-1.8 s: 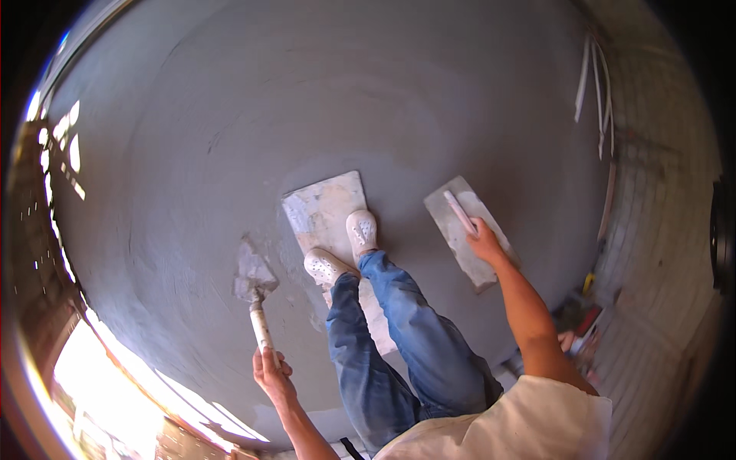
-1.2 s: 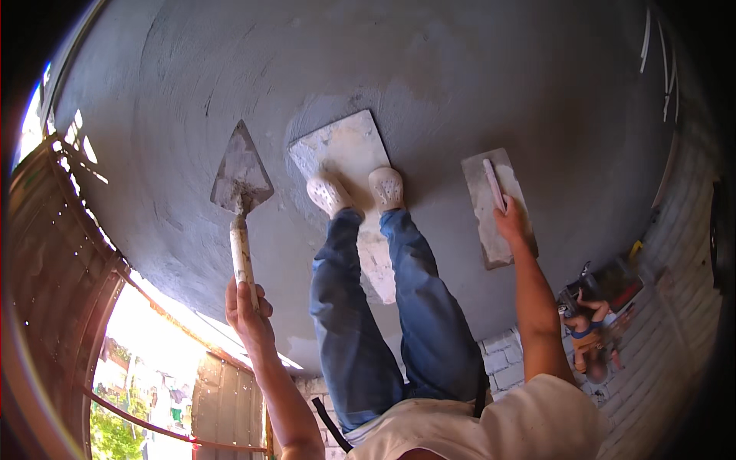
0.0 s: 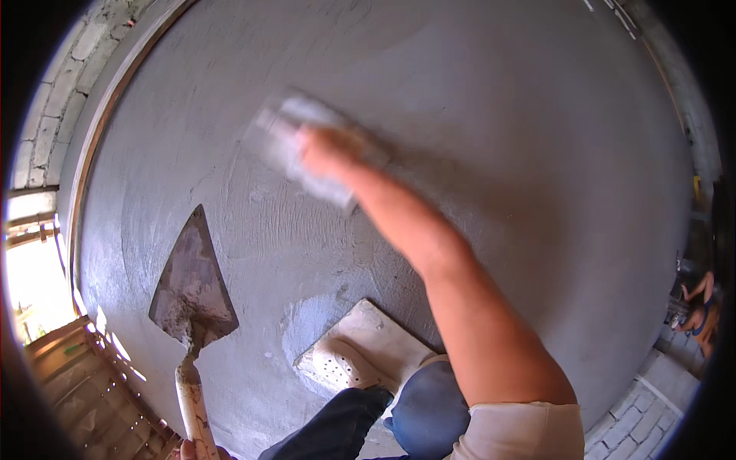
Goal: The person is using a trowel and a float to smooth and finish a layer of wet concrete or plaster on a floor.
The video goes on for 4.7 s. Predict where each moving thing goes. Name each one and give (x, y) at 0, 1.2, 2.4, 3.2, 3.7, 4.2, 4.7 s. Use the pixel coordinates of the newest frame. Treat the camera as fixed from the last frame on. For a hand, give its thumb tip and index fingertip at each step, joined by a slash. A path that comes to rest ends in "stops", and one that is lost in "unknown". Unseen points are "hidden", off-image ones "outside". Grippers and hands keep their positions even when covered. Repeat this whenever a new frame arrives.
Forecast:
pointed trowel with white handle: (193, 322) (179, 356) (172, 350) (179, 369) (174, 358) (193, 360) (195, 359)
rectangular metal float: (316, 149) (274, 176) (453, 158) (269, 307) (373, 151) (386, 150) (341, 224)
left hand: outside/(183, 438) outside/(198, 454) (208, 450)/(196, 442) outside/(197, 459) outside/(189, 456) outside/(205, 451) outside/(202, 457)
right hand: (311, 143)/(306, 135) (268, 174)/(273, 165) (455, 151)/(457, 144) (266, 311)/(259, 303) (373, 132)/(371, 138) (385, 132)/(387, 137) (344, 222)/(343, 213)

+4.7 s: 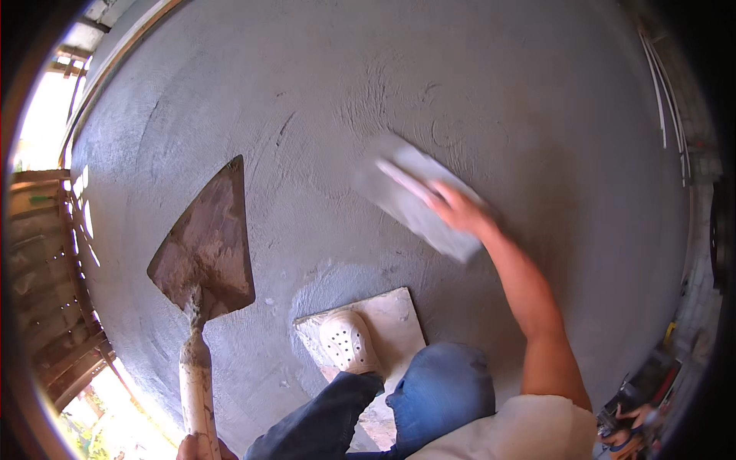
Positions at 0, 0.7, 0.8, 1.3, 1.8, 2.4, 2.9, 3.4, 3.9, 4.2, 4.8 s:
pointed trowel with white handle: (197, 299) (220, 291) (206, 307) (216, 296) (228, 296) (183, 322) (192, 320) (195, 315) (189, 319) (205, 317) (195, 322)
rectangular metal float: (423, 198) (511, 257) (544, 245) (541, 246) (528, 227) (509, 119) (518, 128) (526, 132) (566, 228) (510, 119) (563, 230)
left hand: (217, 458)/(186, 445) (228, 451)/(204, 442) (219, 452)/(200, 444) outside/(197, 455) outside/(195, 443) (195, 456)/(188, 435) outside/(196, 441) outside/(199, 441) outside/(200, 443) outside/(208, 446) (212, 458)/(201, 446)
right hand: (430, 199)/(428, 187) (520, 264)/(524, 254) (562, 242)/(555, 238) (556, 244)/(554, 237) (540, 227)/(540, 217) (521, 104)/(513, 107) (528, 114)/(523, 122) (536, 118)/(529, 125) (582, 221)/(577, 222) (519, 104)/(515, 107) (579, 223)/(568, 221)

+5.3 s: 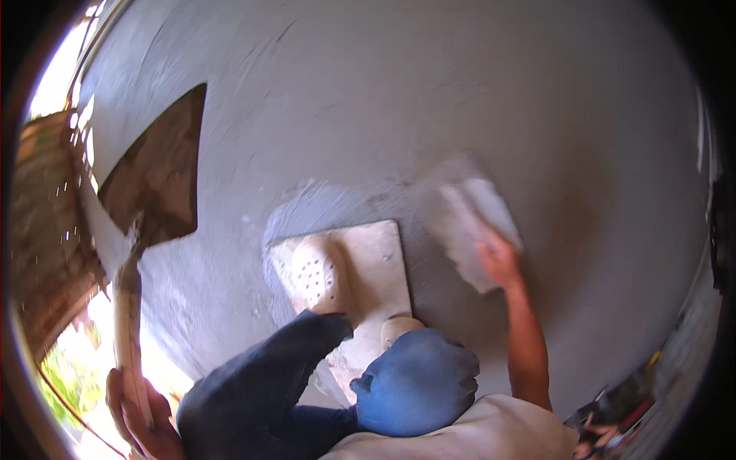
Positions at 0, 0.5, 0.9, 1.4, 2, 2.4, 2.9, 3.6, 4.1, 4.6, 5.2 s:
pointed trowel with white handle: (140, 230) (140, 235) (136, 226) (130, 227) (125, 241) (134, 263) (124, 255) (126, 211) (124, 198) (146, 222) (143, 215)
rectangular metal float: (471, 223) (362, 149) (342, 134) (577, 242) (395, 53) (264, 189) (325, 113) (553, 282) (512, 242) (536, 229) (632, 189)
left hand: (124, 389)/(112, 366) (121, 403)/(113, 376) (144, 398)/(121, 394) (128, 393)/(95, 378) (123, 411)/(113, 385) (131, 427)/(124, 405) (148, 411)/(115, 403) (132, 385)/(101, 362) (102, 406)/(89, 351) outside/(104, 391) (118, 405)/(103, 349)
right hand: (479, 244)/(480, 222) (342, 143)/(336, 130) (320, 139)/(318, 136) (595, 244)/(587, 242) (391, 33)/(390, 39) (239, 204)/(236, 197) (313, 106)/(311, 95) (564, 293)/(560, 288) (506, 256)/(509, 240) (528, 241)/(534, 228) (652, 188)/(644, 182)

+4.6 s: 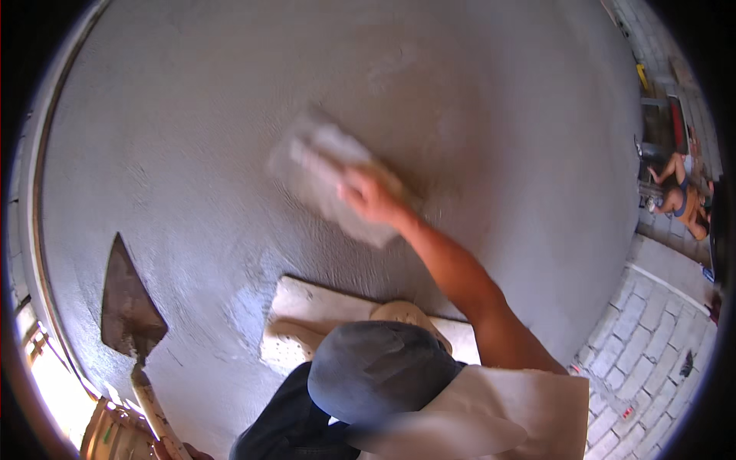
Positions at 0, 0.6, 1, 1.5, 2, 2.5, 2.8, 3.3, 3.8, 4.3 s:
pointed trowel with white handle: (136, 347) (155, 371) (153, 376) (151, 361) (142, 381) (156, 378) (154, 373) (157, 381) (146, 366) (148, 362)
rectangular metal float: (342, 178) (385, 51) (412, 94) (326, 146) (336, 98) (368, 239) (260, 229) (426, 157) (339, 237) (381, 88)
left hand: outside/(161, 437) outside/(177, 448) outside outside/(180, 454) outside outside outside outside outside/(172, 455) outside/(173, 444)
right hand: (344, 191)/(343, 178) (391, 27)/(385, 35) (422, 83)/(416, 87) (332, 149)/(328, 140) (341, 84)/(339, 91) (386, 250)/(373, 231) (251, 244)/(247, 228) (437, 159)/(434, 154) (340, 254)/(332, 237) (387, 74)/(384, 75)

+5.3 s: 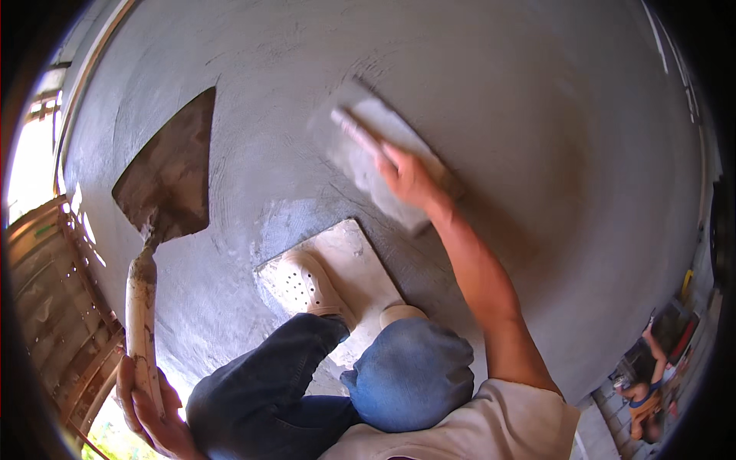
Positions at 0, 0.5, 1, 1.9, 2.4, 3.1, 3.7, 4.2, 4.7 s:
pointed trowel with white handle: (155, 225) (154, 228) (159, 243) (134, 336) (204, 450) outside outside outside outside
rectangular metal float: (385, 155) (519, 239) (411, 135) (384, 199) (605, 264) (675, 251) (672, 373) (695, 344) hidden
left hand: (154, 384)/(127, 381) (133, 385)/(124, 354) (139, 396)/(132, 377) (140, 402)/(150, 387) outside outside outside outside outside
right hand: (381, 161)/(382, 140) (523, 251)/(524, 247) (408, 137)/(421, 129) (386, 206)/(379, 177) (605, 268)/(599, 229) (677, 261)/(660, 197) (675, 384)/(683, 349) unknown

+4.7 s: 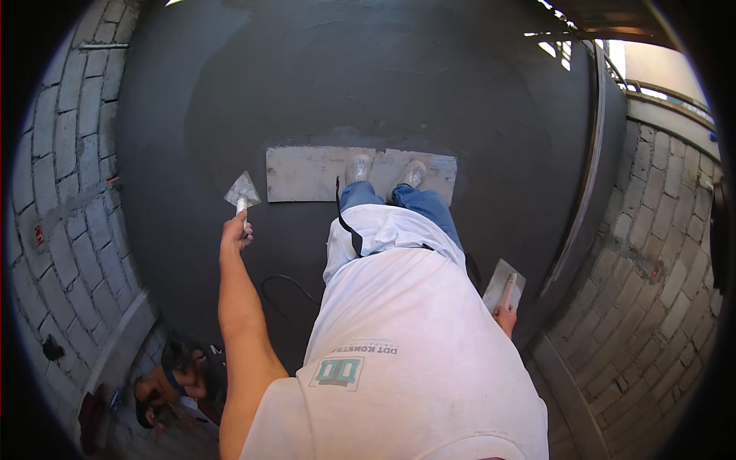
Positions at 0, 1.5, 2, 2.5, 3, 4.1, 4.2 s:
pointed trowel with white handle: (243, 200) (299, 264) (251, 226) (240, 195) (256, 202) (249, 183) (251, 178)
rectangular metal float: (503, 291) (533, 209) (529, 233) (517, 254) (518, 247) (499, 258) (500, 257)
left hand: (245, 209)/(247, 217) (306, 274)/(310, 279) (257, 236)/(262, 243) (243, 212)/(247, 221) (255, 217)/(258, 225) (233, 208)/(236, 220) (234, 202)/(237, 214)
right hand: (501, 305)/(504, 302) (534, 221)/(537, 218) (531, 249)/(533, 245) (516, 267)/(519, 264) (519, 259)/(520, 256) (504, 255)/(505, 253) (505, 254)/(506, 252)

